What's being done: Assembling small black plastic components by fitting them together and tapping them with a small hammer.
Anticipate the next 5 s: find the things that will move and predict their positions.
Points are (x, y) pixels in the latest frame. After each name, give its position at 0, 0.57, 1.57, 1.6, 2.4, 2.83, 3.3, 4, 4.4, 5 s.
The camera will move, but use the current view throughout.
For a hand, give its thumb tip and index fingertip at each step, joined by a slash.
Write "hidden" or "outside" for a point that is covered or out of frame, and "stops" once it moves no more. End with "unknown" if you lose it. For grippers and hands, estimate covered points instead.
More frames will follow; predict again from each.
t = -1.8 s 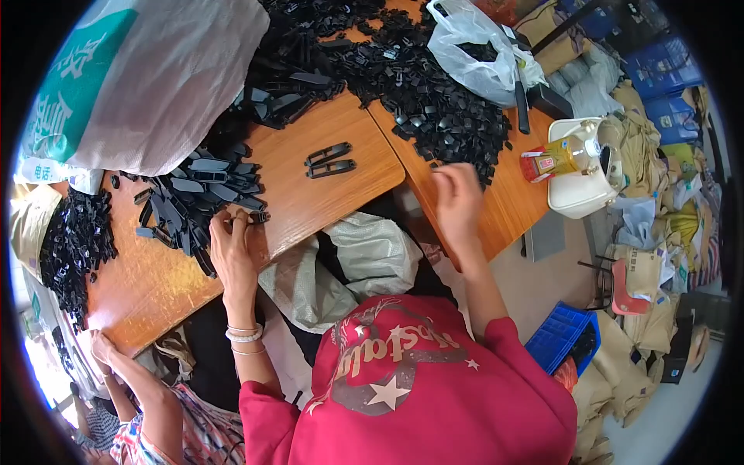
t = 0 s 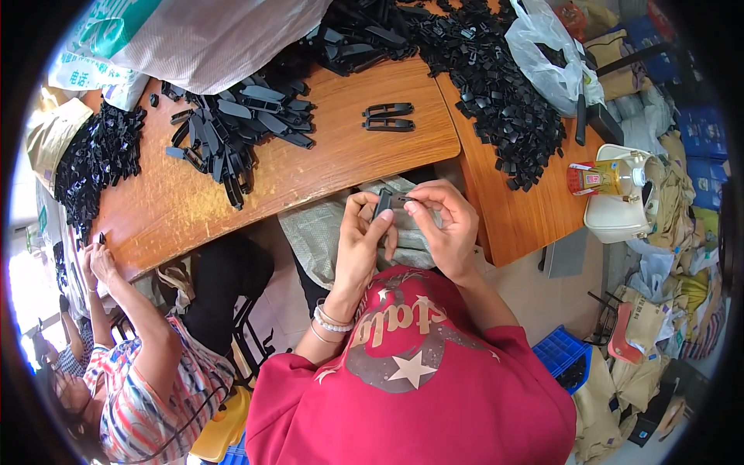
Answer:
long black plastic shell: (382, 206) (384, 204) (363, 210) (362, 208) (394, 101) stops
long black plastic shell: hidden hidden hidden hidden (322, 156) (392, 191) (386, 206) (375, 220) (369, 219) (396, 109)
left hand: (386, 208)/(380, 204) (394, 215)/(390, 194) (370, 211)/(392, 218) (367, 207)/(387, 214) (305, 167)/(303, 162) (361, 183)/(396, 186) (363, 196)/(398, 196) (367, 224)/(367, 192) (361, 213)/(388, 209) (289, 145)/(284, 115)
right hand: (410, 205)/(412, 197) (408, 202)/(412, 196) (397, 219)/(391, 201) (397, 215)/(393, 198) (491, 145)/(493, 141) (479, 150)/(484, 144) (431, 170)/(429, 155) (391, 216)/(386, 201) (399, 219)/(379, 203) (420, 128)/(426, 114)

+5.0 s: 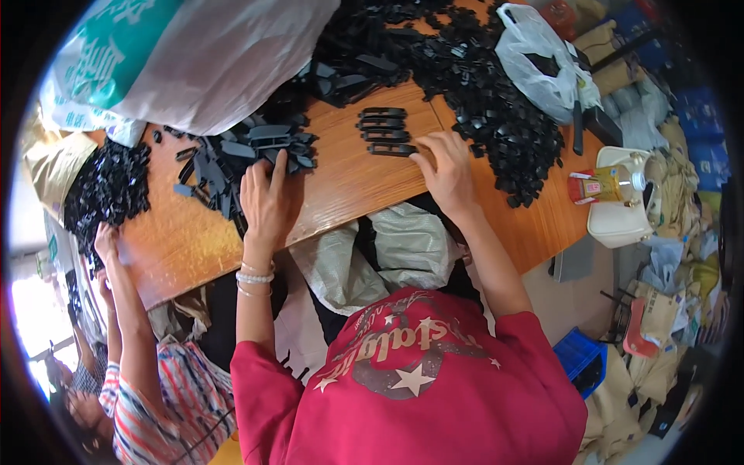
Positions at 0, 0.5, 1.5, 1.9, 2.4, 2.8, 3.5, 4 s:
long black plastic shell: hidden (345, 193) (384, 241) (371, 247) (391, 148) stops
long black plastic shell: hidden hidden hidden hidden hidden (326, 185) (367, 217) (375, 218)
left hand: (294, 178)/(286, 150) (344, 207)/(340, 183) (390, 244)/(371, 206) (364, 229)/(387, 230) (301, 171)/(297, 153) (317, 185)/(317, 188) (353, 206)/(372, 196) (361, 208)/(380, 200)
right hand: (420, 153)/(425, 139) (464, 141)/(464, 134) (398, 236)/(392, 215) (400, 234)/(380, 218) (413, 155)/(416, 143) (462, 126)/(467, 114) (480, 107)/(484, 100) (483, 109)/(487, 102)

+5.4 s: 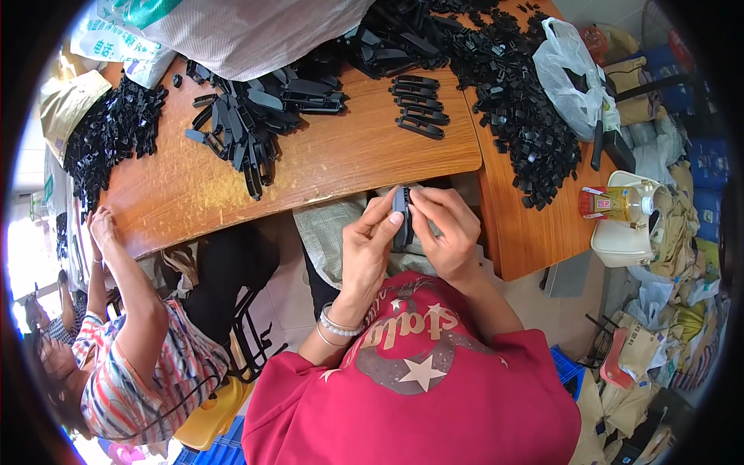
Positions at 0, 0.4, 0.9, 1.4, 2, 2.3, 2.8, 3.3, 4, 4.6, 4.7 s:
long black plastic shell: (402, 216) (409, 223) (415, 227) (403, 224) (424, 137) stops
long black plastic shell: hidden hidden hidden hidden hidden (343, 151) (340, 153) (338, 156) (328, 163) (376, 180) (394, 185)
left hand: (400, 215)/(400, 188) (406, 223)/(404, 193) (415, 225)/(411, 196) (398, 209)/(414, 201) (297, 117)/(303, 102) (342, 163)/(341, 155) (347, 156)/(331, 150) (344, 158)/(332, 156) (331, 167)/(323, 164) (365, 178)/(379, 180) (382, 183)/(395, 185)
right hand: (417, 205)/(417, 191) (422, 211)/(424, 197) (434, 220)/(430, 204) (423, 215)/(413, 195) (461, 139)/(467, 130) (492, 119)/(490, 113) (492, 132)/(486, 121) (493, 129)/(486, 123) (492, 127)/(493, 121) (537, 104)/(538, 100) (531, 107)/(532, 102)

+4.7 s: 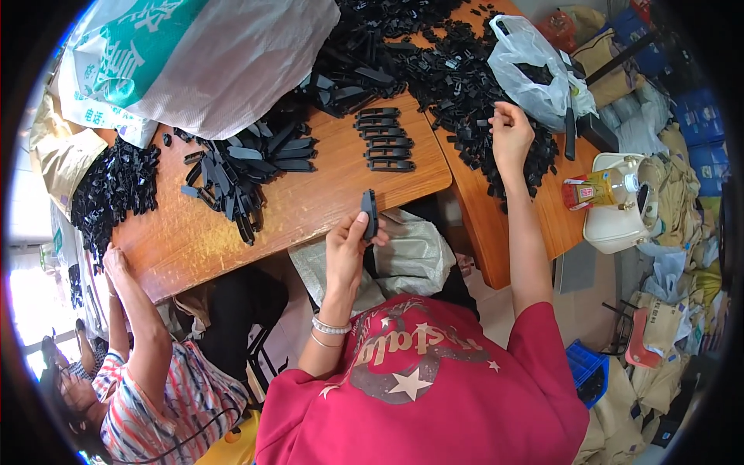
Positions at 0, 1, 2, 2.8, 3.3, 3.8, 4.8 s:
long black plastic shell: (370, 215) (366, 234) (369, 261) (369, 254) (389, 174) stops
long black plastic shell: hidden hidden hidden hidden (290, 172) (302, 185) (379, 226)
left hand: (359, 215)/(372, 215) (362, 232)/(371, 224) (369, 260)/(362, 232) (352, 234)/(367, 241) (293, 160)/(292, 183) (308, 182)/(309, 197) (380, 230)/(369, 195)
right hand: (494, 111)/(494, 106) (455, 137)/(457, 133) (382, 247)/(383, 239) (392, 238)/(384, 225) (443, 166)/(437, 155) (458, 149)/(461, 145) (395, 226)/(388, 209)

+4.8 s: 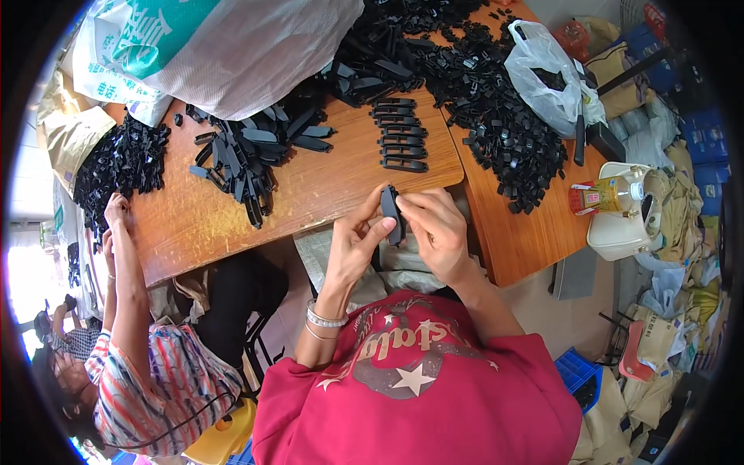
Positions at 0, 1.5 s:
left hand: (393, 219)/(383, 184) (373, 210)/(378, 198)

